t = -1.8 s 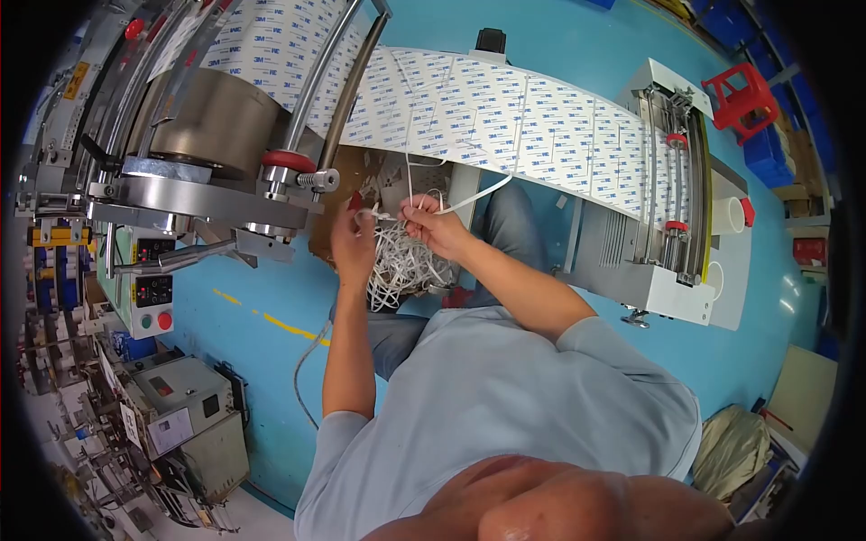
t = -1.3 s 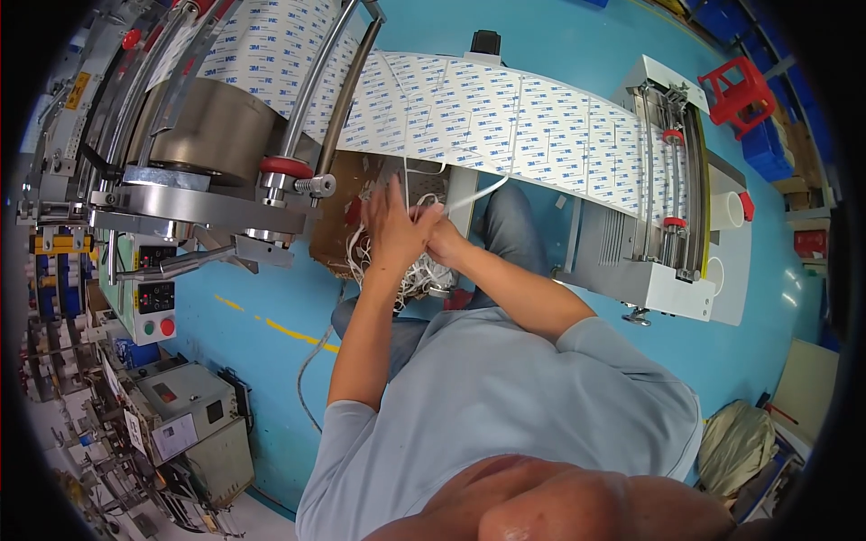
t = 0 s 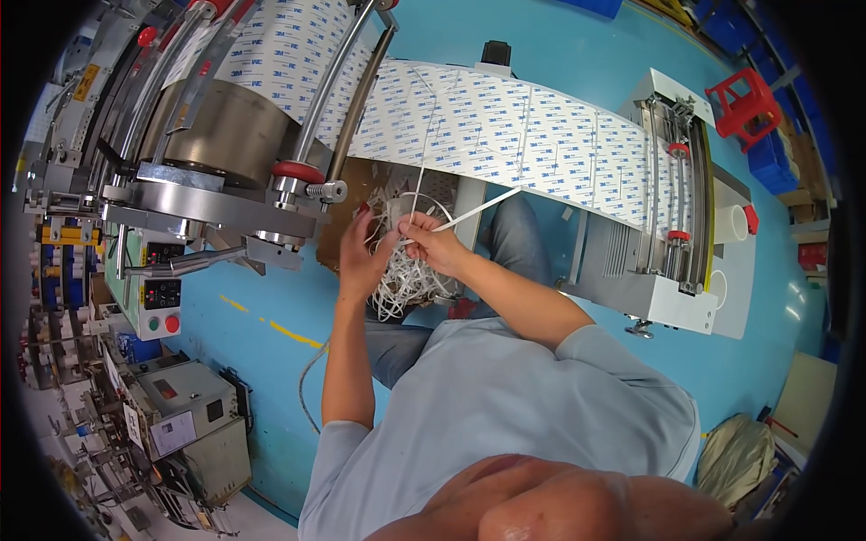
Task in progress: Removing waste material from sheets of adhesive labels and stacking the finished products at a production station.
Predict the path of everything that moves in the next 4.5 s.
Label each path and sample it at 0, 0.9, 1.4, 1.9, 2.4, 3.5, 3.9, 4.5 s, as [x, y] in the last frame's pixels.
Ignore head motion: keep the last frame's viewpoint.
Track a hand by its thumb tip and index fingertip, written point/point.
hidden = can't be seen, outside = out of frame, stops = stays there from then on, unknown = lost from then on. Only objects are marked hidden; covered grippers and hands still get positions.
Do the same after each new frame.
tangled bundle of white waste strips: [406, 273] [428, 268] [408, 260] [405, 262] [415, 272] [405, 263] [412, 261] [420, 265]
left hand: [394, 236]/[372, 213] [432, 202]/[426, 202] [379, 247]/[384, 248] [359, 244]/[356, 233] [444, 208]/[435, 206] [375, 265]/[381, 267] [377, 231]/[373, 216] [449, 210]/[443, 216]
right hand: [405, 224]/[399, 225] [402, 228]/[394, 222] [398, 244]/[389, 212] [412, 212]/[401, 224] [411, 239]/[405, 228] [394, 228]/[385, 240] [407, 231]/[401, 240] [414, 246]/[406, 233]

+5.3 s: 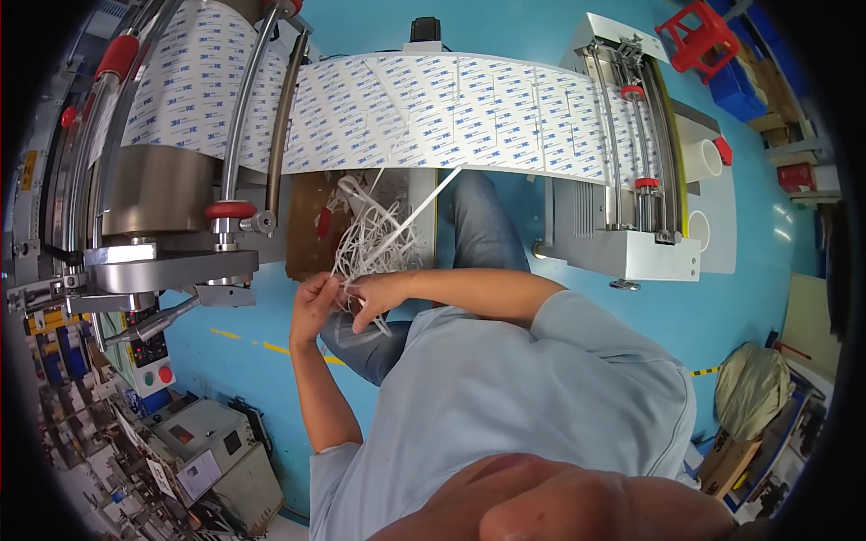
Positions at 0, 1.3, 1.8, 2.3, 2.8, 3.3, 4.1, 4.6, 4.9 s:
tangled bundle of white waste strips: [375, 254] [377, 280] [373, 255] [384, 244] [398, 202] [384, 196] [373, 249] [355, 269] [360, 283]
left hand: [337, 281]/[347, 284] [387, 195]/[385, 205] [340, 245]/[340, 250] [339, 257]/[315, 233] [385, 203]/[387, 208] [384, 203]/[389, 208] [324, 280]/[326, 293] [308, 259]/[290, 245] [377, 230]/[359, 209]
right hand: [361, 330]/[340, 307] [367, 223]/[364, 230] [329, 275]/[323, 275] [337, 286]/[339, 284] [356, 256]/[350, 246] [385, 242]/[367, 228] [351, 237]/[329, 214] [343, 237]/[342, 246] [353, 255]/[345, 233]

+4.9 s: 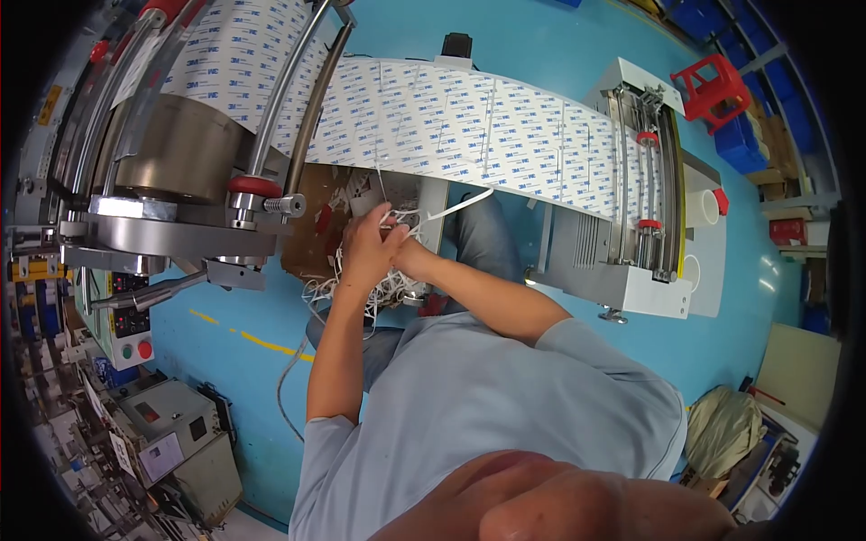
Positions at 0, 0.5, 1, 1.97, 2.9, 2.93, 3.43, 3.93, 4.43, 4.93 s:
tangled bundle of white waste strips: [376, 281] [366, 288] [369, 278] [368, 283] [379, 254] [378, 254] [369, 280] stops
left hand: [405, 231]/[388, 208] [390, 237]/[384, 232] [351, 287]/[351, 285] [405, 236]/[376, 207] [393, 262]/[386, 258] [389, 263]/[382, 259] [354, 277]/[355, 279] [335, 278]/[328, 248] [387, 251]/[367, 227] [373, 256]/[367, 249]
right hand: [371, 254]/[365, 230] [371, 270]/[361, 252] [364, 253]/[347, 232] [372, 255]/[363, 238] [361, 292]/[354, 287] [361, 294]/[354, 287] [372, 249]/[357, 224] [380, 223]/[373, 238] [357, 262]/[351, 263] [354, 297]/[346, 286]

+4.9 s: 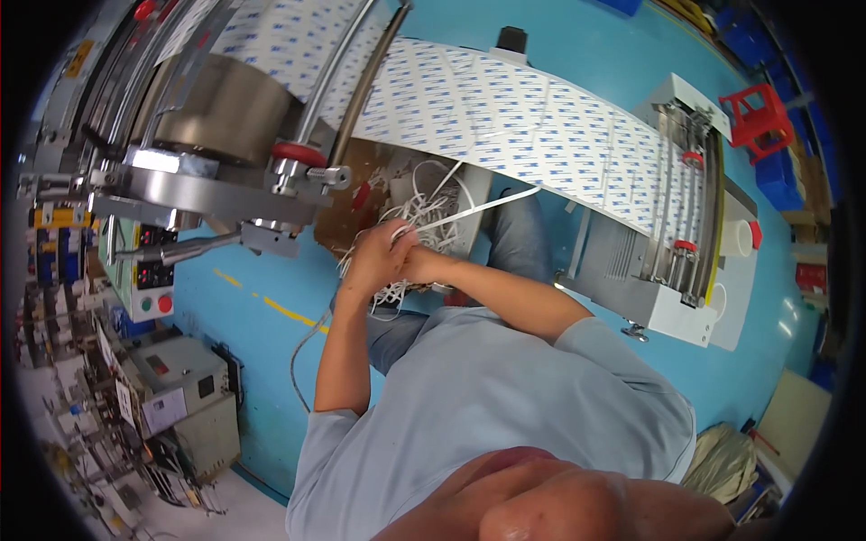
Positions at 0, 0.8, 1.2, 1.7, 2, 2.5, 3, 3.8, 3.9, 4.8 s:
tangled bundle of white waste strips: [401, 262] [407, 263] [412, 258] [406, 255] [407, 256] [413, 256] [435, 246] [418, 251] [420, 251] [442, 223]
left hand: [414, 237]/[407, 230] [407, 245]/[402, 248] [405, 250]/[401, 251] [347, 278]/[352, 274] [323, 260]/[329, 248] [450, 214]/[443, 204] [489, 216]/[481, 207] [389, 258]/[388, 262] [386, 258]/[385, 262] [506, 198]/[497, 191]
right hand: [387, 276]/[380, 265] [438, 210]/[423, 190] [434, 193]/[420, 178] [399, 220]/[391, 236] [404, 218]/[402, 237] [427, 243]/[422, 233] [432, 238]/[427, 226] [428, 247]/[414, 198] [425, 237]/[410, 199] [449, 225]/[441, 210]

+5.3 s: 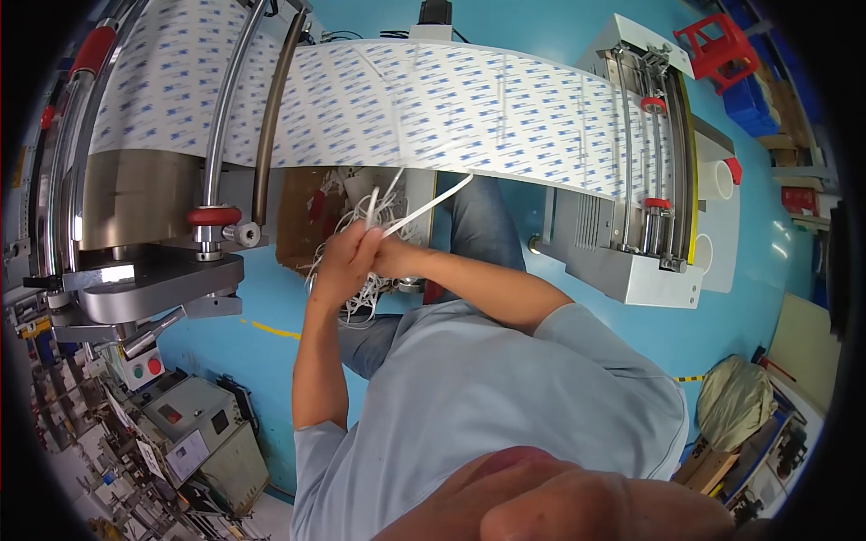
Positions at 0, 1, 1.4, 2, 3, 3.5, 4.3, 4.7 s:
tangled bundle of white waste strips: [357, 264] [347, 267] [356, 251] [362, 248] [335, 276] [334, 277] [315, 292] [326, 278]
left hand: [373, 234]/[369, 243] [289, 276]/[305, 272] [286, 241]/[265, 234] [340, 209]/[337, 208] [306, 289]/[310, 280] [313, 253]/[288, 228] [313, 278]/[312, 274] [299, 295]/[299, 292]
right hand: [356, 268]/[350, 263] [336, 226]/[332, 236] [340, 220]/[339, 230] [324, 247]/[314, 245] [314, 238]/[307, 250] [321, 232]/[319, 242] [341, 280]/[321, 254] [370, 249]/[353, 231]

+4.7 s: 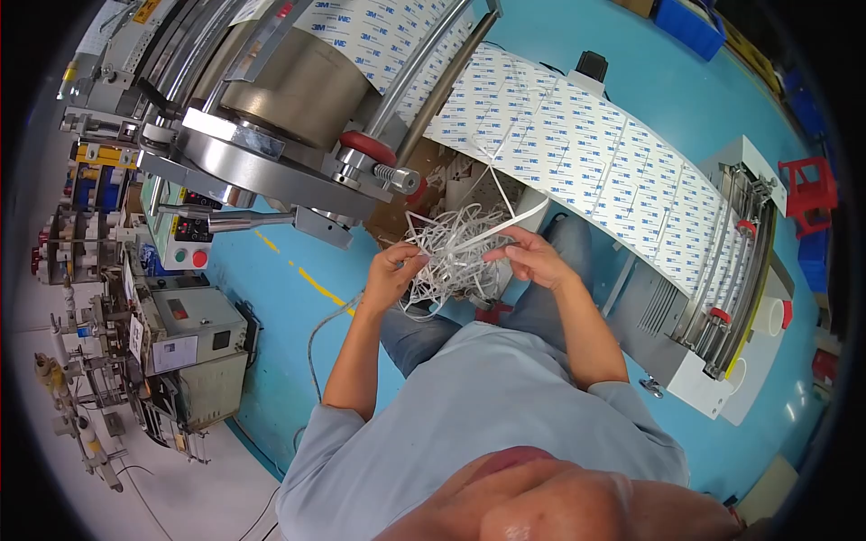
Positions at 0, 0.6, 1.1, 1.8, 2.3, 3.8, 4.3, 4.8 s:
tangled bundle of white waste strips: [456, 257] [446, 257] [445, 263] [451, 262] [470, 266] [449, 258] [473, 256] [475, 265]
left hand: [424, 261]/[422, 258] [428, 264]/[427, 258] [416, 276]/[415, 271] [361, 268]/[375, 257] [513, 208]/[508, 207] [380, 260]/[387, 262] [461, 224]/[450, 203] [515, 212]/[513, 206]
right hand: [510, 250]/[495, 228] [462, 226]/[455, 196] [468, 250]/[455, 206] [447, 229]/[437, 252] [461, 252]/[457, 234] [465, 197]/[457, 173] [480, 191]/[470, 187] [475, 217]/[471, 203]

